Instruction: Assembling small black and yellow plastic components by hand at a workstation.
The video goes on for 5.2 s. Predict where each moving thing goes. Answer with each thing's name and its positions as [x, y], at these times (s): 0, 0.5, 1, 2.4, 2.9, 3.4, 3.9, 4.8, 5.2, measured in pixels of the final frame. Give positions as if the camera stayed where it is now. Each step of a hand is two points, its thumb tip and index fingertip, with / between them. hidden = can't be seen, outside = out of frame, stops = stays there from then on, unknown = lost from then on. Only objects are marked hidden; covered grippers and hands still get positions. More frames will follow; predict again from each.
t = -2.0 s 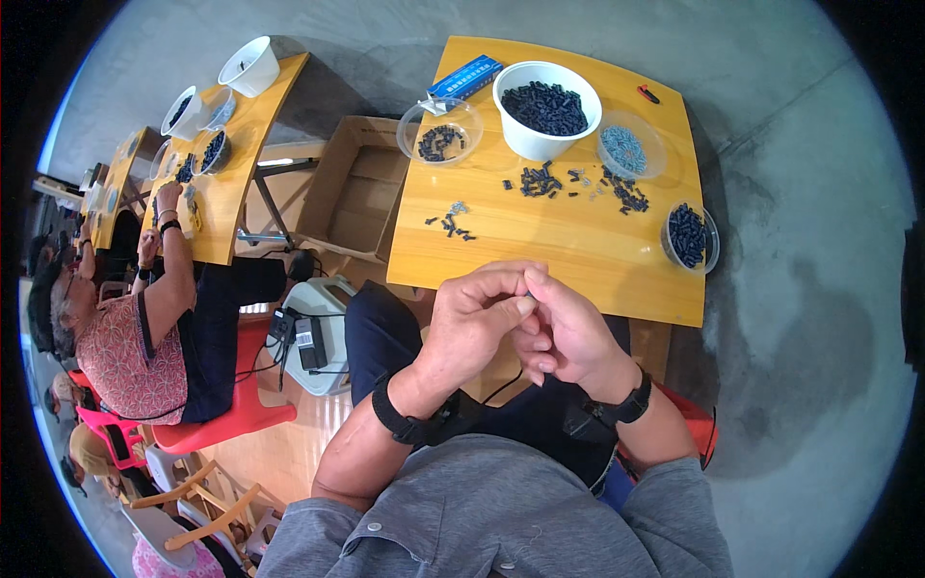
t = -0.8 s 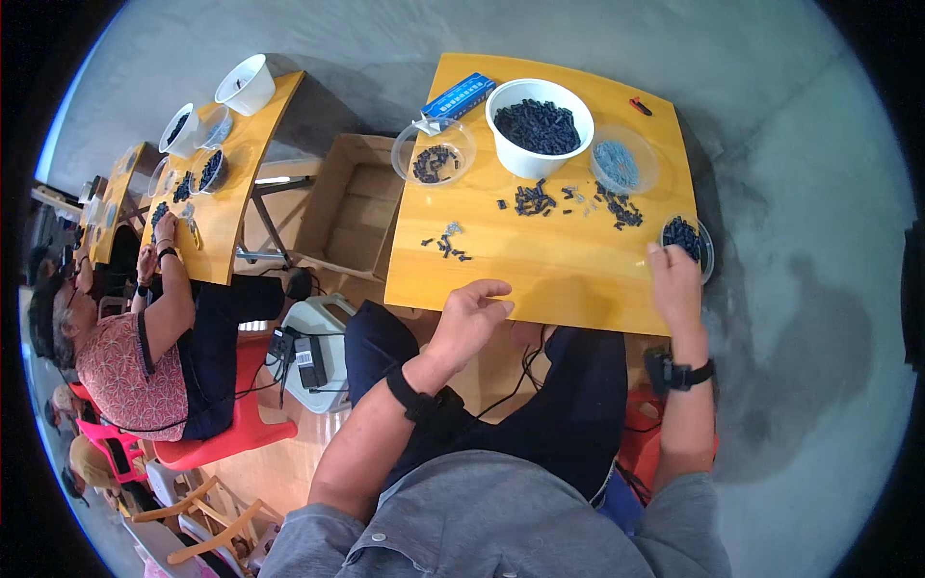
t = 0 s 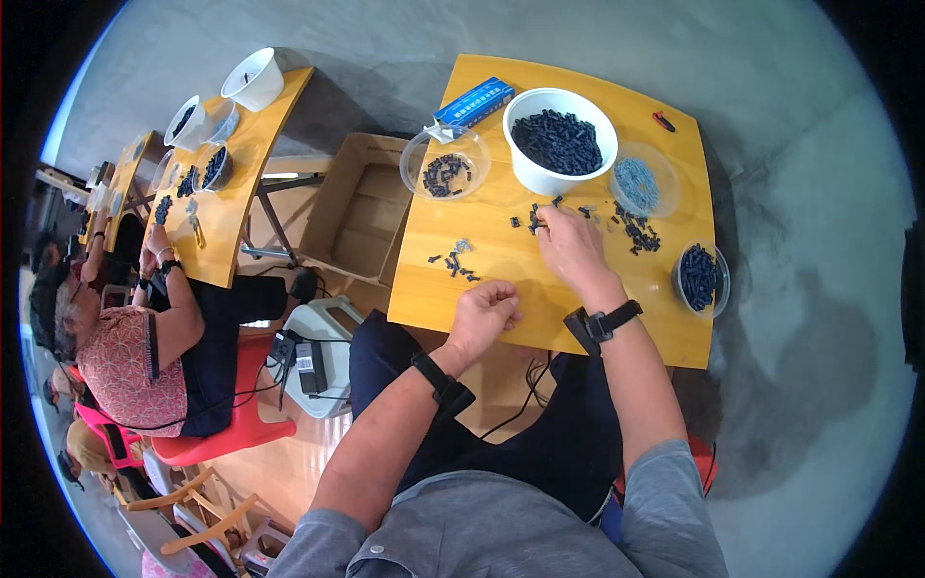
small black plastic pin: hidden hidden hidden hidden [517, 270] [519, 259] [523, 247] stops
small black plastic housing: hidden hidden [533, 229] [545, 235] [549, 246] [554, 289] [538, 293] [519, 308] [528, 308]
left hand: [514, 301]/[516, 295] [515, 300]/[518, 297] [516, 300]/[519, 296] [514, 298]/[517, 293] [515, 291]/[515, 283] [520, 278]/[517, 283] [538, 300]/[541, 292] [518, 314]/[522, 311] [527, 316]/[531, 312]
right hand: [545, 229]/[545, 218] [533, 227]/[543, 222] [535, 231]/[543, 230] [545, 237]/[545, 236] [552, 252]/[551, 252] [559, 293]/[557, 297] [552, 295]/[546, 297] [602, 236]/[605, 243] [602, 244]/[607, 246]

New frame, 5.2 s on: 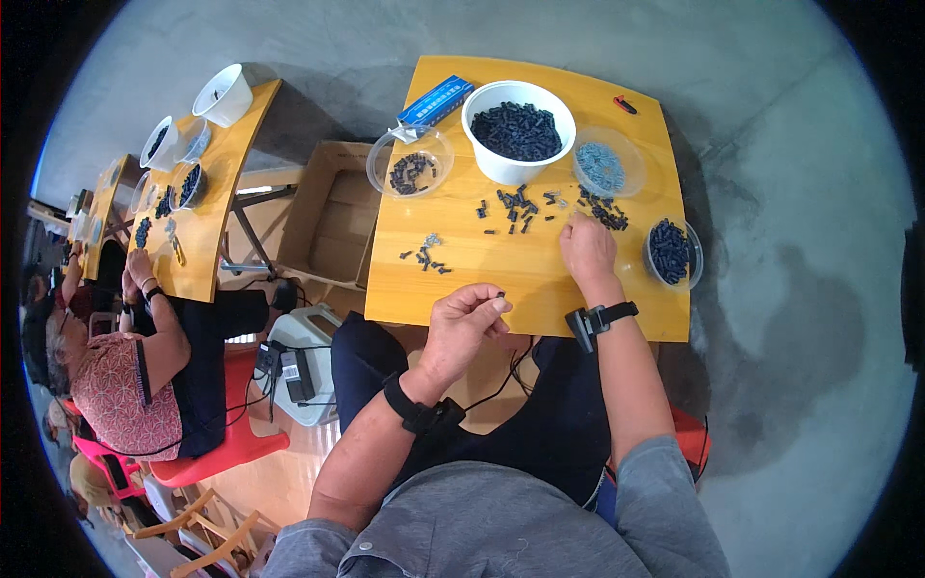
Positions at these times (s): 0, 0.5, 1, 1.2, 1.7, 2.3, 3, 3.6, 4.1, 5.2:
small black plastic housing: [500, 295] [503, 314] [507, 315] [508, 308] [508, 312] [508, 344] [512, 350] [514, 352] [509, 361] [500, 347]
tiny light blue insert: hidden hidden hidden hidden [542, 287] [516, 348] [515, 357] [516, 357] [511, 363] hidden
left hand: [500, 302]/[504, 299] [500, 321]/[505, 319] [503, 322]/[507, 318] [505, 319]/[509, 313] [505, 322]/[509, 313] [505, 353]/[513, 345] [507, 359]/[512, 352] [511, 360]/[519, 356] [509, 370]/[517, 366] [498, 353]/[505, 347]
right hand: [571, 229]/[577, 230] [570, 231]/[573, 226] [571, 231]/[573, 231] [572, 241]/[572, 243] [550, 290]/[542, 285] [530, 346]/[518, 346] [525, 358]/[521, 358] [530, 361]/[529, 362] [523, 376]/[522, 373] [513, 357]/[509, 354]

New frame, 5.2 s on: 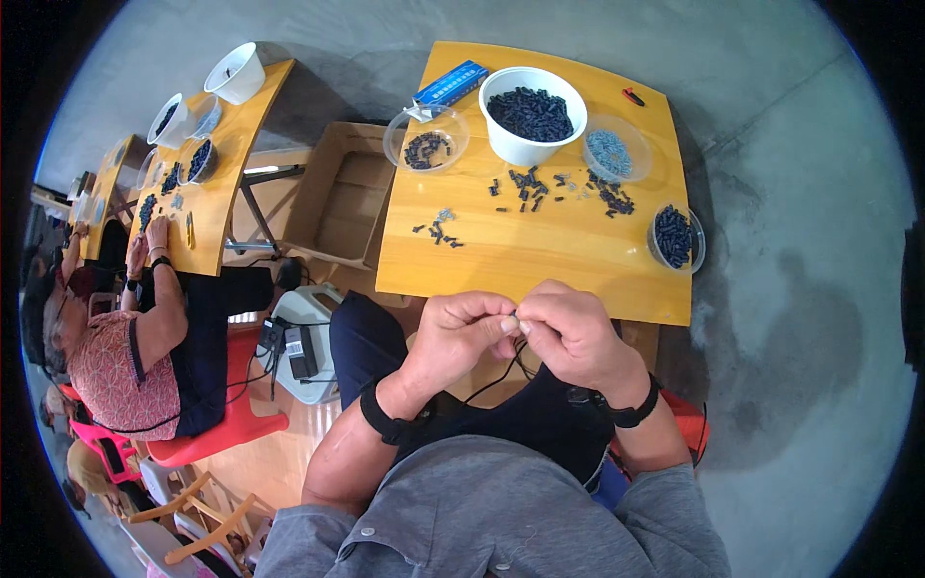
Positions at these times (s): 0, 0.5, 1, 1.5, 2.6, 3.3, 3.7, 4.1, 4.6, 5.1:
small black plastic housing: [515, 314] [508, 326] [503, 311] [508, 295] [514, 317] [516, 324] [521, 318] [528, 316] stops
tiny light blue insert: hidden [509, 326] [506, 310] [509, 294] hidden hidden hidden hidden hidden hidden
small black plastic pin: hidden hidden [539, 206] [534, 260] [519, 313] [519, 320] [523, 315] [531, 313] stops
left hand: [512, 320]/[519, 314] [503, 330]/[509, 329] [500, 317]/[505, 314] [503, 304]/[508, 293] [505, 324]/[515, 318] [507, 327]/[520, 323] [515, 323]/[525, 319] [523, 323]/[533, 319] [530, 329]/[540, 323] [531, 324]/[541, 319]
right hand: [528, 323]/[524, 319] [536, 215]/[545, 217] [542, 211]/[545, 211] [546, 263]/[543, 261] [538, 311]/[527, 305] [535, 321]/[528, 318] [530, 320]/[531, 311] [539, 319]/[538, 309] [542, 314]/[537, 314] [554, 306]/[542, 319]

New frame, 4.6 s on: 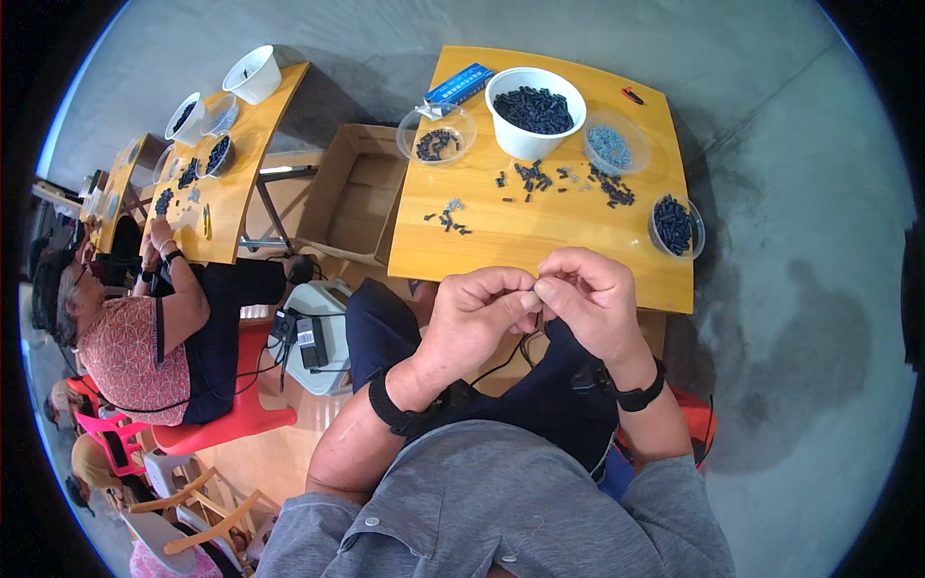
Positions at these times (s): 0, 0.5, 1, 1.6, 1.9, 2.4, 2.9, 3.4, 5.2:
small black plastic housing: [534, 284] [537, 284] [546, 301] hidden hidden hidden hidden hidden hidden
small black plastic housing: hidden hidden hidden hidden hidden hidden hidden [528, 189] [515, 267]
left hand: [533, 296]/[542, 291] [534, 290]/[544, 287] [542, 313]/[556, 305] [537, 314]/[554, 305] [531, 309]/[546, 294] [516, 278]/[514, 267] [500, 255]/[502, 251] [500, 256]/[502, 251] [512, 269]/[518, 274]
right hand: [544, 280]/[540, 281] [554, 272]/[544, 287] [561, 263]/[541, 325] [533, 280]/[525, 321] [533, 280]/[529, 318] [667, 205]/[678, 221] [540, 189]/[543, 186] [531, 196]/[539, 192] [577, 191]/[581, 195]

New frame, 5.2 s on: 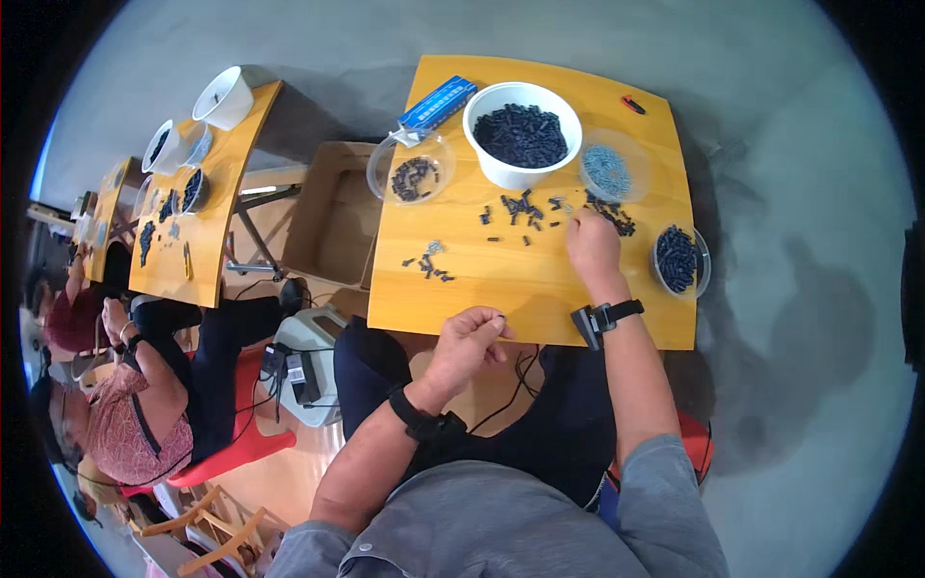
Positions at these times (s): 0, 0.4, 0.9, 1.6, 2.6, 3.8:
small black plastic housing: [502, 316] [501, 316] [514, 320] [519, 346] [524, 353] [524, 358]
tiny light blue insert: hidden hidden [545, 296] [524, 349] [529, 355] [529, 360]
left hand: [498, 320]/[505, 323] [498, 320]/[505, 322] [510, 329]/[518, 326] [515, 357]/[525, 352] [522, 360]/[529, 357] [520, 366]/[528, 364]
right hand: [572, 220]/[576, 223] [580, 232]/[579, 234] [556, 292]/[549, 293] [532, 345]/[529, 345] [539, 355]/[530, 357] [541, 357]/[531, 356]

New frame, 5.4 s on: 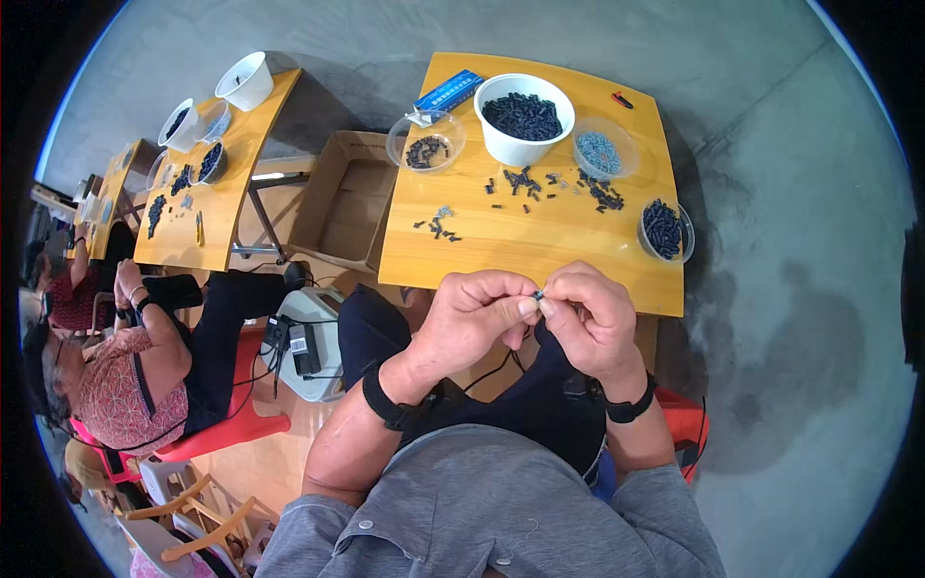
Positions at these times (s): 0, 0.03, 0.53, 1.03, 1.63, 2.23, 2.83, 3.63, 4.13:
small black plastic housing: [536, 296] [536, 296] [532, 291] [521, 300] [504, 277] [513, 275] [513, 277] [524, 275] [531, 274]
tiny light blue insert: [539, 295] [539, 294] [529, 297] [522, 299] [505, 276] [514, 273] hidden hidden hidden
small black plastic pin: [526, 208] [526, 208] [526, 208] [526, 208] [526, 232] [526, 261] [519, 273] [528, 272] [534, 271]
left hand: [532, 302]/[540, 304] [532, 303]/[539, 305] [530, 299]/[537, 298] [518, 304]/[524, 309] [499, 284]/[506, 280] [509, 284]/[515, 274] [510, 285]/[517, 280] [513, 284]/[522, 283] [525, 281]/[533, 276]
right hand: [550, 300]/[551, 296] [550, 299]/[551, 296] [545, 294]/[545, 291] [539, 266]/[536, 268] [533, 210]/[537, 209] [538, 262]/[532, 257] [534, 272]/[527, 266] [525, 277]/[521, 272] [550, 243]/[528, 290]

